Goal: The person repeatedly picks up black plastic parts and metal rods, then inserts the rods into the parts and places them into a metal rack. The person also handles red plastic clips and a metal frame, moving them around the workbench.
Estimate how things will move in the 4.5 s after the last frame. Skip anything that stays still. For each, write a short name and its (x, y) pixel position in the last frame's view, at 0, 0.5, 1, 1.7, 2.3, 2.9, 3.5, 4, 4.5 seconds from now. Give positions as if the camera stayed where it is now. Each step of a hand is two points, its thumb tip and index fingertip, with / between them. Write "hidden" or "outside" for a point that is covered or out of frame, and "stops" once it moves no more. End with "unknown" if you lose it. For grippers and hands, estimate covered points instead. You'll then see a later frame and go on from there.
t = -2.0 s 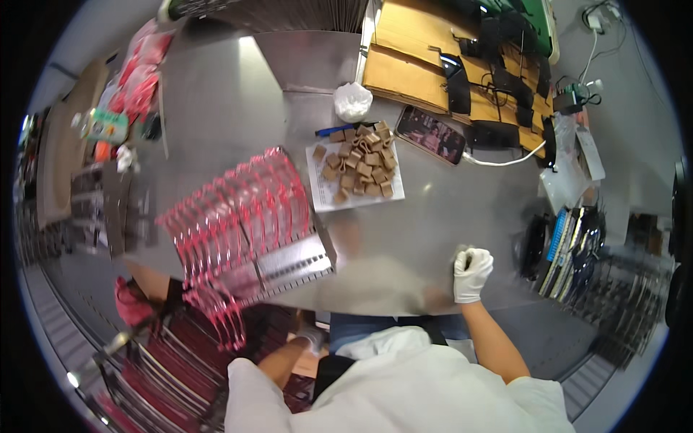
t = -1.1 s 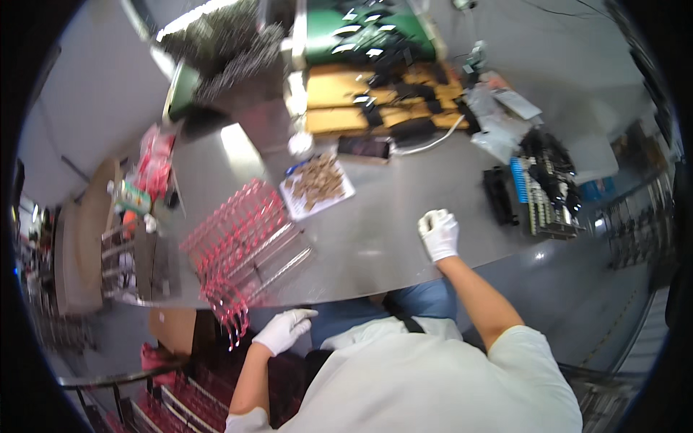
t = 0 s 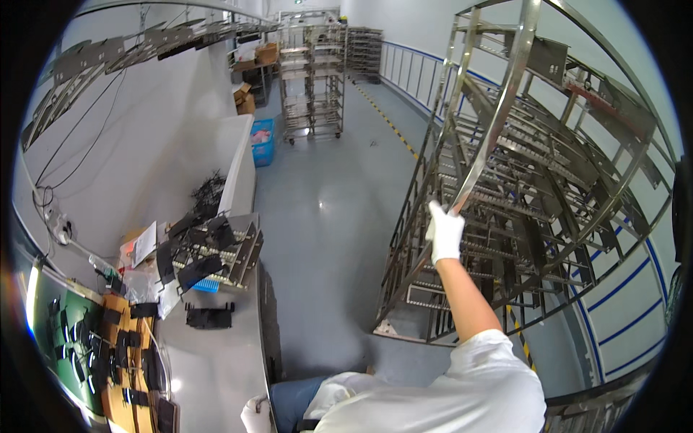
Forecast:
slotted metal rack: hidden hidden (440, 25) (218, 416) (211, 422) (204, 423) stops
black wire cross holder: (132, 371) (132, 371) (132, 371) (132, 371) (132, 371) (132, 371) (85, 326) (114, 386) outside
dark visor lens: hidden hidden hidden hidden hidden hidden (103, 364) outside hidden
left hand: (265, 403)/(265, 397) (264, 398)/(263, 393) (267, 404)/(268, 399) outside outside (249, 426)/(227, 416) (245, 431)/(223, 418) (226, 423)/(213, 411) outside/(117, 430)
right hand: (432, 199)/(434, 213) (394, 184)/(402, 192) (536, 53)/(529, 30) (256, 408)/(253, 408) (246, 418)/(244, 411) (139, 338)/(123, 335) (123, 344)/(106, 335) (169, 390)/(143, 397) (186, 429)/outside

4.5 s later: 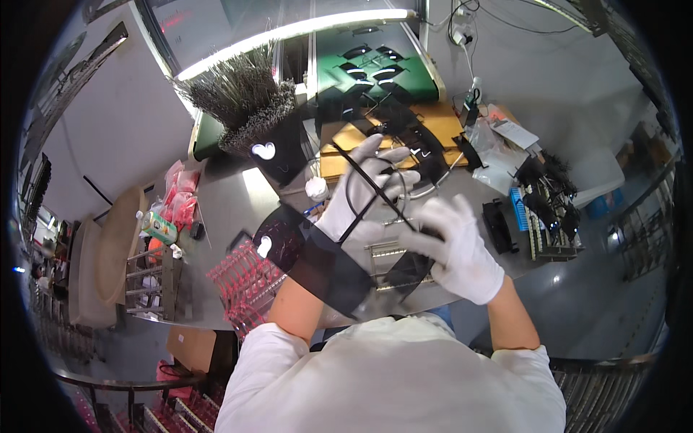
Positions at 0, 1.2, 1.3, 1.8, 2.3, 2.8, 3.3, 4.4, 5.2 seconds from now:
black wire cross holder: (377, 188) (280, 221) (280, 222) (291, 225) (287, 224) (296, 223) (322, 265) (339, 297) (519, 86)
dark visor lens: (412, 268) (386, 247) (388, 248) (376, 248) stops
dark visor lens: (412, 135) (301, 182) (299, 185) (308, 191) (405, 233) (389, 256) (381, 245) stops
dark visor lens: (287, 146) (231, 171) (229, 173) (235, 172) (276, 166) (280, 174) (359, 243) hidden (388, 255)
dark visor lens: (314, 260) (236, 271) (237, 274) (240, 275) (227, 228) (232, 234) (288, 209) (349, 232) (414, 241)
left hand: (392, 209)/(385, 150) (286, 235)/(265, 188) (284, 237)/(266, 189) (281, 227)/(290, 189) (259, 238)/(293, 203) (268, 237)/(297, 207) (298, 247)/(347, 256) (356, 277)/(358, 289) (390, 142)/(386, 125)
right hand: (450, 247)/(423, 224) (383, 250)/(382, 256) (382, 253)/(381, 257) (375, 261)/(385, 219) (397, 238)/(389, 226) (377, 254)/(388, 246) (367, 269)/(353, 244) (368, 255)/(355, 203) (410, 241)/(400, 247)

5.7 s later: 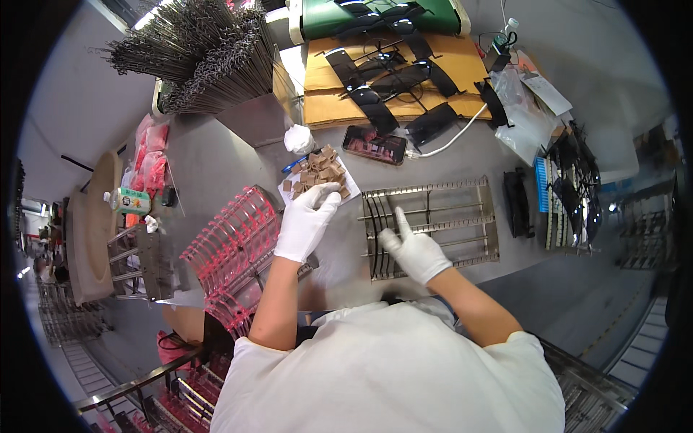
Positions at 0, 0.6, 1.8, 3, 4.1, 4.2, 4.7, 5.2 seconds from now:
black wire cross holder: (405, 105) (405, 105) (405, 108) (480, 91) (252, 197) (248, 204) (291, 212) (322, 241)
wire holder with dark lenses: (381, 60) (375, 44) (485, 43) (577, 186) stops
dark visor lens: hidden hidden hidden (478, 152) (409, 228) (405, 229) (399, 233) (399, 233)
dark visor lens: hidden hidden hidden hidden (274, 126) (268, 130) (316, 138) (399, 211)
dark visor lens: hidden hidden hidden hidden (160, 129) (154, 139) (213, 116) (282, 126)
dark visor lens: hidden hidden hidden hidden (185, 278) (179, 286) (206, 280) (184, 237)
left hand: (335, 198)/(337, 191) (373, 131)/(361, 122) (354, 112)/(357, 115) (423, 133)/(417, 134) (261, 214)/(232, 139) (253, 218)/(224, 145) (306, 231)/(283, 144) (254, 242)/(309, 192)
right hand: (378, 237)/(401, 207) (393, 90)/(388, 72) (469, 121)/(480, 83) (449, 132)/(478, 112) (404, 233)/(399, 214) (400, 233)/(398, 216) (389, 233)/(413, 189) (410, 239)/(396, 199)

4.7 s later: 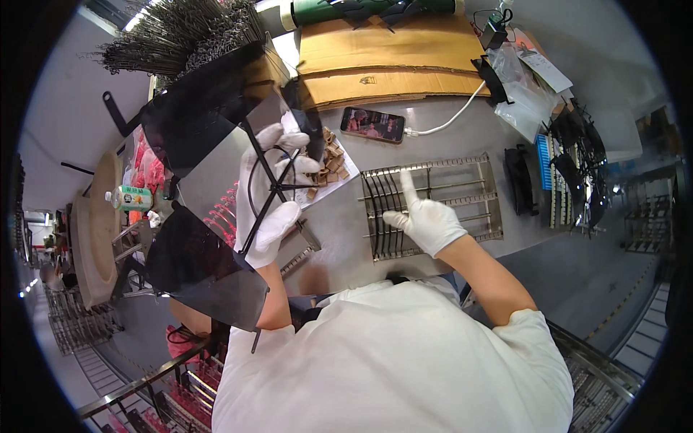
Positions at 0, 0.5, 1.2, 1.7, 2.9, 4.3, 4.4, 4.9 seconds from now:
black wire cross holder: (275, 186) (297, 222) (262, 210) (307, 219) (311, 238) hidden hidden hidden
dark visor lens: (305, 117) (397, 189) (411, 207) (406, 211) (406, 211) hidden hidden hidden
dark visor lens: (206, 106) (275, 110) (235, 116) (290, 125) (411, 210) hidden hidden hidden
dark visor lens: (206, 268) (181, 226) (170, 240) (208, 209) (238, 167) (416, 208) (416, 208) hidden
dark visor lens: hidden hidden (410, 25) (410, 25) (410, 25) (410, 25) (410, 25) (404, 40)
left hand: (299, 210)/(275, 126) (248, 224)/(301, 171) (230, 222)/(271, 158) (277, 204)/(336, 185) (269, 199)/(346, 222) (351, 161)/(346, 153) (351, 179)/(344, 174) (378, 230)/(367, 235)
right hand: (389, 212)/(411, 167) (409, 217)/(394, 176) (405, 215)/(403, 207) (399, 209)/(418, 156) (400, 206)/(417, 184) (416, 190)/(433, 160) (419, 182)/(434, 154) (414, 57)/(397, 43)

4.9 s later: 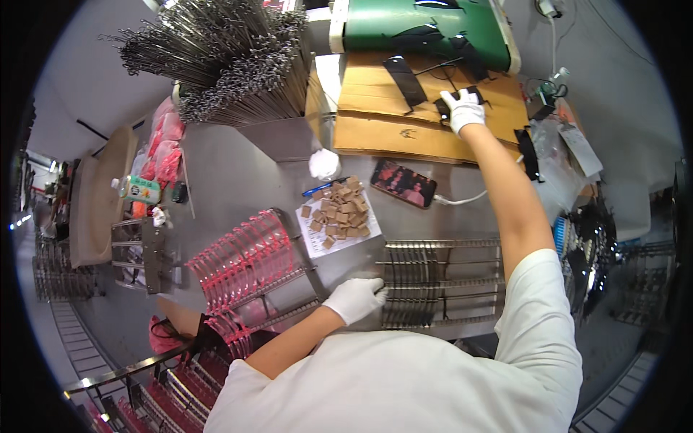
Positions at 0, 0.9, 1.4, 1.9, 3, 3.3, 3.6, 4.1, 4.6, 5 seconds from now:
black wire cross holder: (440, 71) (542, 140) (430, 271) (362, 245) (297, 251) (299, 251) (343, 269) (393, 309) (333, 284) (330, 285)
dark visor lens: (459, 104) (525, 231) (466, 405) (482, 297) (448, 278) (449, 278) (439, 283) (439, 283) (439, 283) hidden
dark visor lens: (470, 58) (468, 109) (460, 171) (433, 178) (348, 215) (355, 223) (408, 254) (475, 266) (479, 286) (456, 285)
dark visor lens: (415, 38) (363, 89) (307, 155) (251, 103) (174, 161) (173, 167) (242, 154) (310, 176) (319, 171) (316, 175)
dark visor lens: (405, 81) (503, 132) (348, 341) (251, 295) (222, 324) (221, 321) (238, 320) (259, 333) (212, 284) (206, 287)
left hand: (387, 291)/(374, 292) (347, 255)/(344, 253) (455, 278)/(421, 182) (401, 267)/(370, 168) (332, 290)/(280, 181) (330, 289)/(282, 188) (373, 301)/(339, 190) (405, 330)/(402, 226) (301, 299)/(361, 229) (307, 307)/(348, 223)
right hand: (458, 114)/(445, 95) (519, 218)/(526, 179) (481, 302)/(482, 274) (469, 284)/(473, 242) (446, 279)/(446, 259) (441, 281)/(452, 255) (434, 281)/(469, 235) (432, 266)/(486, 207) (475, 280)/(465, 255) (448, 271)/(435, 283)

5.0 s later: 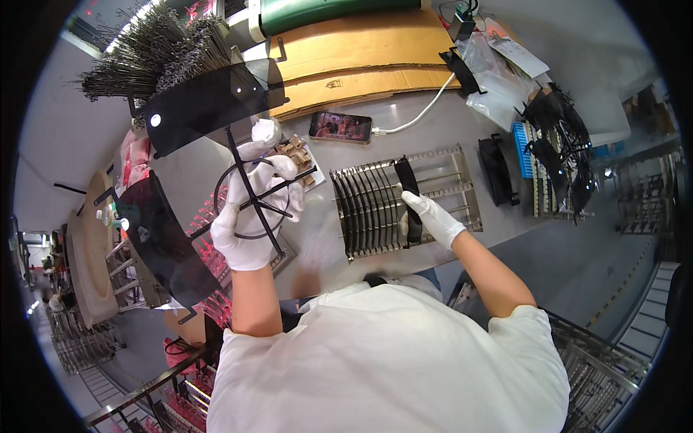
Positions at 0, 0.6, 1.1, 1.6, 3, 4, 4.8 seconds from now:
black wire cross holder: (254, 200) (266, 197) (267, 244) (276, 240) hidden hidden hidden
wire holder with dark lenses: (560, 146) (560, 146) (560, 146) (560, 146) (560, 146) (558, 140) (563, 132)
dark visor lens: (214, 105) (231, 105) (413, 159) (421, 195) (409, 200) hidden hidden
dark visor lens: (165, 238) (175, 234) (198, 168) (207, 172) (425, 189) (411, 197) (411, 197)
left hand: (223, 208)/(257, 142) (237, 201)/(280, 148) (206, 212)/(307, 219) (216, 204)/(310, 217) (104, 107)/(156, 22) (343, 227)/(338, 203) (320, 142)/(334, 111)
right hand: (403, 193)/(397, 210) (389, 195)/(408, 158) (410, 189)/(394, 178) (411, 197)/(407, 203) (419, 179)/(408, 187) (544, 176)/(561, 147) (556, 174)/(573, 154)

